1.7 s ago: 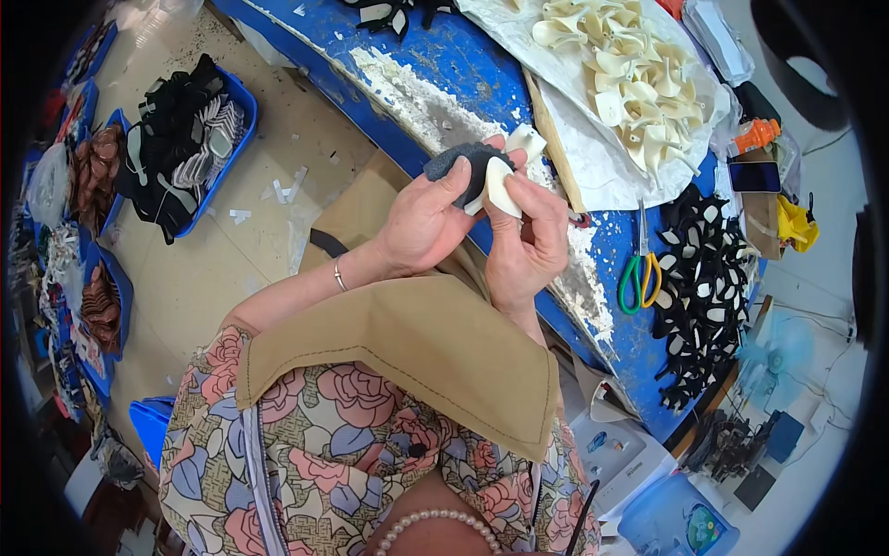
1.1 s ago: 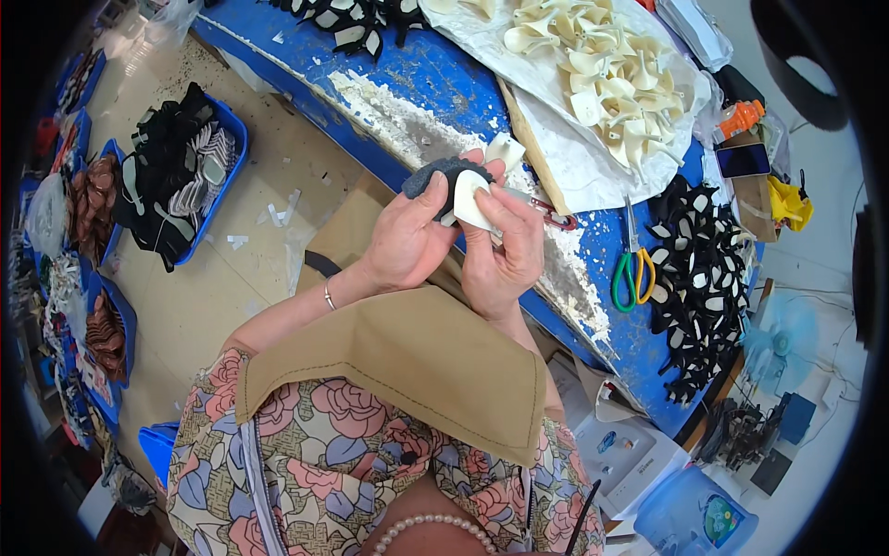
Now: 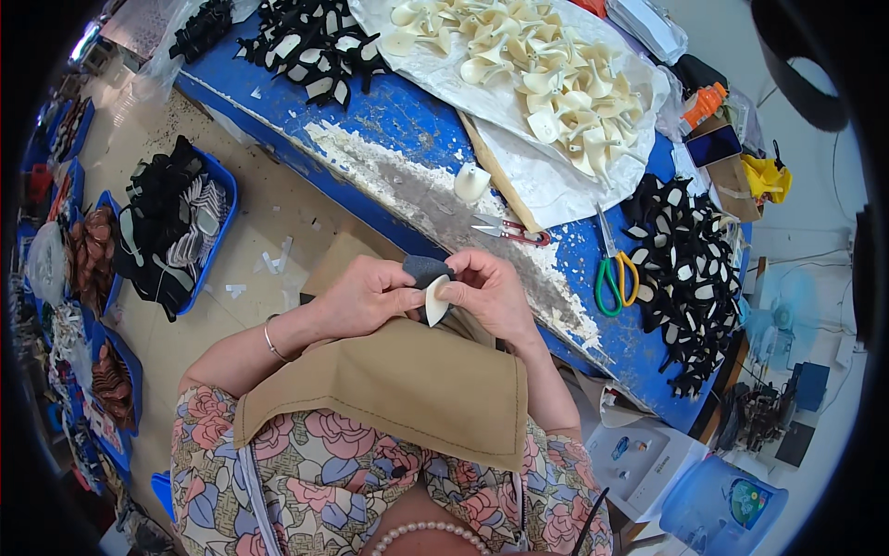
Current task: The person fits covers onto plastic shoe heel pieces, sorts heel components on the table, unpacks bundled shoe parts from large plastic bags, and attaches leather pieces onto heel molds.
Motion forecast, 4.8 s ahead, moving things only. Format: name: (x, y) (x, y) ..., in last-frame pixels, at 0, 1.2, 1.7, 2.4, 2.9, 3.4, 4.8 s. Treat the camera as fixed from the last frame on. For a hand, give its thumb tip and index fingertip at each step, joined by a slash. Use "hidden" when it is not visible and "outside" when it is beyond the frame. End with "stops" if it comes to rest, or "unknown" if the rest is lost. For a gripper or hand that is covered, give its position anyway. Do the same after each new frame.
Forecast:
dark fabric heel cover: (425, 270) (433, 330) (437, 321) (442, 279) (418, 263) (401, 271) (412, 256)
cream plastic heel piece: (436, 299) (444, 314) (446, 296) (437, 256) (416, 256) (407, 262) (415, 270)
left hand: (423, 295)/(430, 297) (425, 311)/(411, 339) (418, 290)/(404, 323) (441, 285)/(439, 205) (422, 268)/(424, 234) (406, 265)/(411, 242) (399, 245)/(422, 233)
right hand: (438, 291)/(442, 275) (446, 302)/(436, 290) (463, 278)/(431, 268) (434, 273)/(455, 245) (433, 272)/(441, 260) (430, 271)/(433, 269) (408, 284)/(427, 246)

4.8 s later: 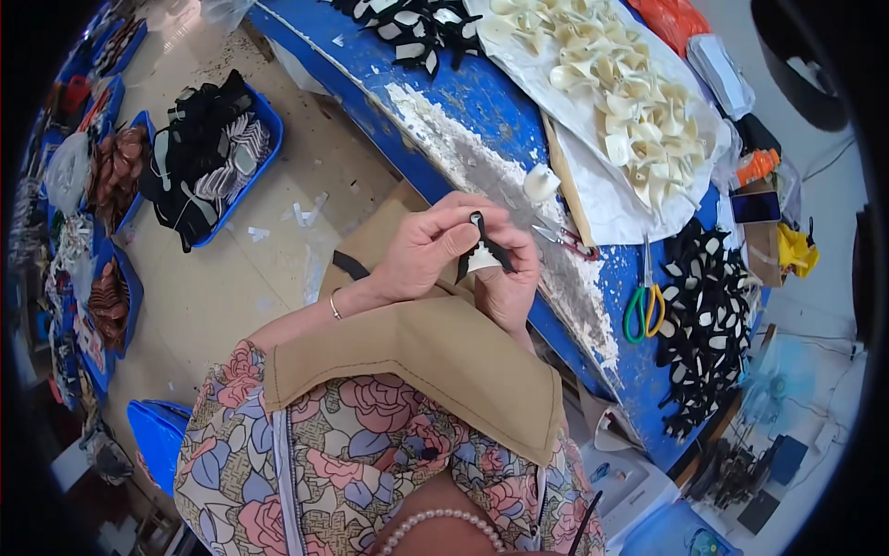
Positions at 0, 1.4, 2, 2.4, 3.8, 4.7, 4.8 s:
dark fabric heel cover: (481, 243) (469, 274) (466, 281) (468, 271) (471, 225) (484, 221) (490, 222)
cream plastic heel piece: (481, 257) (469, 288) (452, 281) (464, 283) (469, 226) (482, 225) (488, 226)
left hand: (476, 230)/(497, 223) (456, 246)/(487, 261) (460, 244)/(482, 248) (463, 271)/(484, 254) (445, 227)/(460, 234) (461, 231)/(451, 230) (467, 235)/(457, 231)
right hand: (467, 269)/(495, 237) (459, 278)/(466, 261) (460, 272)/(469, 265) (461, 281)/(478, 259) (495, 232)/(465, 221) (485, 246)/(500, 212) (490, 246)/(505, 212)

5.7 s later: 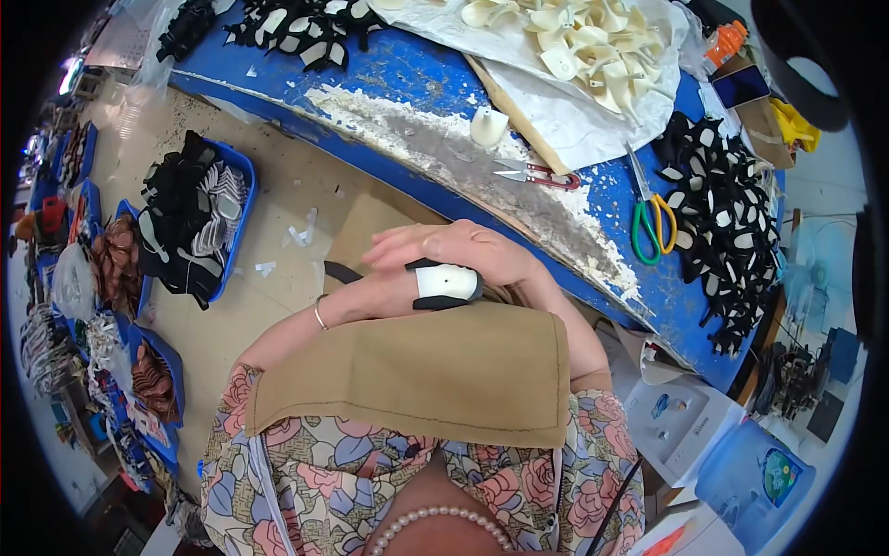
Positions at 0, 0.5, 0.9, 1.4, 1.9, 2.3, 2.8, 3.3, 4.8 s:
dark fabric heel cover: (444, 285) (427, 234) (421, 216) (419, 211) (412, 128) (421, 122) (411, 120) (414, 132) (357, 68)
cream plastic heel piece: (446, 282) (428, 234) (421, 216) (419, 212) (413, 134) (421, 130) hidden hidden hidden
left hand: (448, 318)/(470, 284) (450, 255)/(455, 234) (449, 232)/(449, 216) (445, 206)/(445, 187) (402, 120)/(408, 144) (406, 120)/(412, 143) (409, 127)/(412, 149) (406, 130)/(413, 149) (365, 59)/(333, 94)
right hand: (432, 241)/(385, 264) (435, 194)/(395, 214) (439, 218)/(407, 193) (436, 192)/(408, 183) (417, 108)/(414, 118) (429, 127)/(436, 148) (422, 75)/(435, 87) (413, 101)/(421, 113) (387, 33)/(367, 54)

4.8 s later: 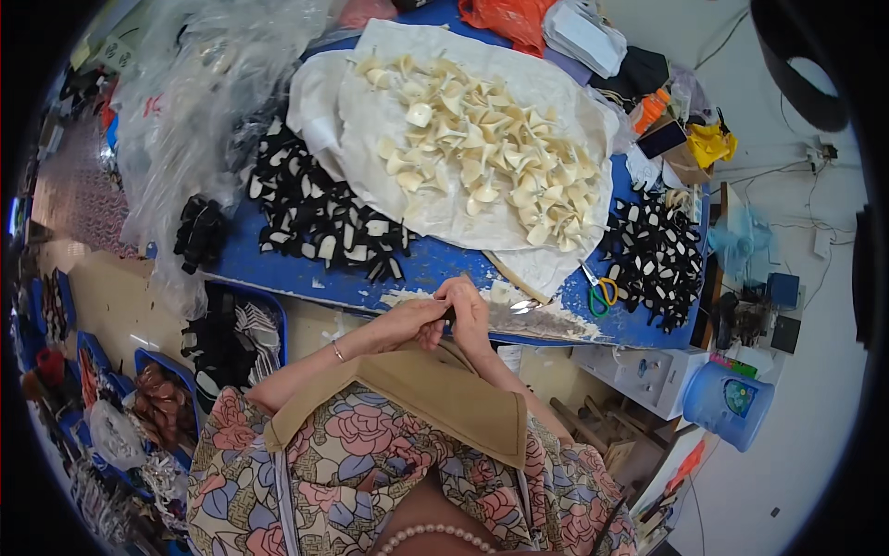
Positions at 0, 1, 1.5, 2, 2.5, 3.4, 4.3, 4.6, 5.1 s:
dark fabric heel cover: (447, 314) (414, 292) hidden hidden hidden hidden hidden hidden hidden
pile of cream plastic heels: (493, 150) (493, 150) (493, 150) (472, 141) (485, 142) (496, 145) (499, 144) (480, 144) (475, 132)
left hand: (445, 302)/(438, 331) (407, 286)/(407, 311) (296, 250)/(298, 266) (294, 231)/(289, 236) (293, 223)/(289, 231) (294, 241)/(285, 249) (296, 239)/(290, 245) stops
right hand: (456, 288)/(448, 304) (412, 265)/(415, 278) (429, 197)/(432, 177) (461, 109)/(469, 88) (524, 118)/(523, 117) (434, 106)/(447, 87) (391, 89)/(414, 75) (354, 129)/(375, 120) (374, 140)/(373, 137)

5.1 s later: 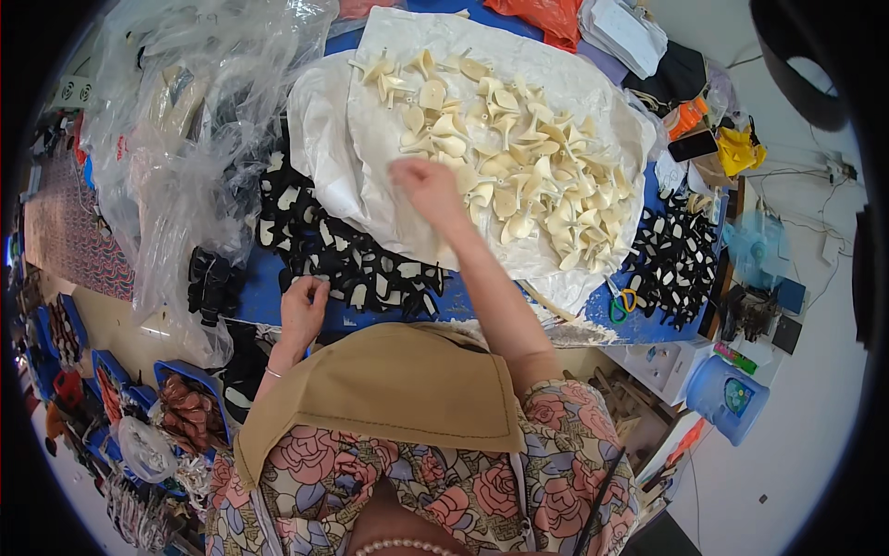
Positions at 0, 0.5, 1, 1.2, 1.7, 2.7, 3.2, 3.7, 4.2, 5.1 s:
cream plastic heel piece: hidden hidden (533, 134) (536, 157) (500, 300) (485, 296) stops
left hand: (325, 285)/(321, 289) (325, 286)/(320, 291) (331, 289)/(326, 292) (336, 290)/(330, 293) (358, 291)/(355, 292) (400, 197)/(391, 157) (395, 200)/(388, 156) (391, 199)/(385, 170) stops
right hand: (400, 169)/(398, 162) (449, 114)/(458, 96) (541, 128)/(532, 129) (551, 138)/(539, 134) (494, 260)/(491, 267) (492, 197)/(491, 189) (562, 182)/(586, 171) (468, 174)/(462, 153) (559, 132)/(575, 118) (457, 156)/(466, 139)

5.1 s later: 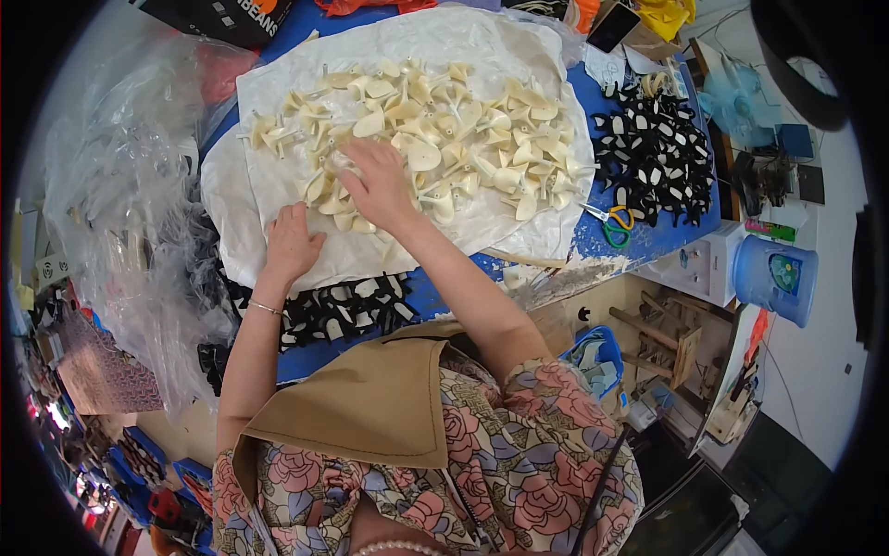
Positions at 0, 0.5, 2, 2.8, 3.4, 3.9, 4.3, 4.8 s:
right hand: (345, 172)/(346, 152) (507, 162)/(528, 149) (456, 132)/(453, 113) (439, 182)/(435, 170) (540, 189)/(550, 172) (539, 192)/(548, 174) (539, 164)/(565, 150) (553, 139)/(565, 130)

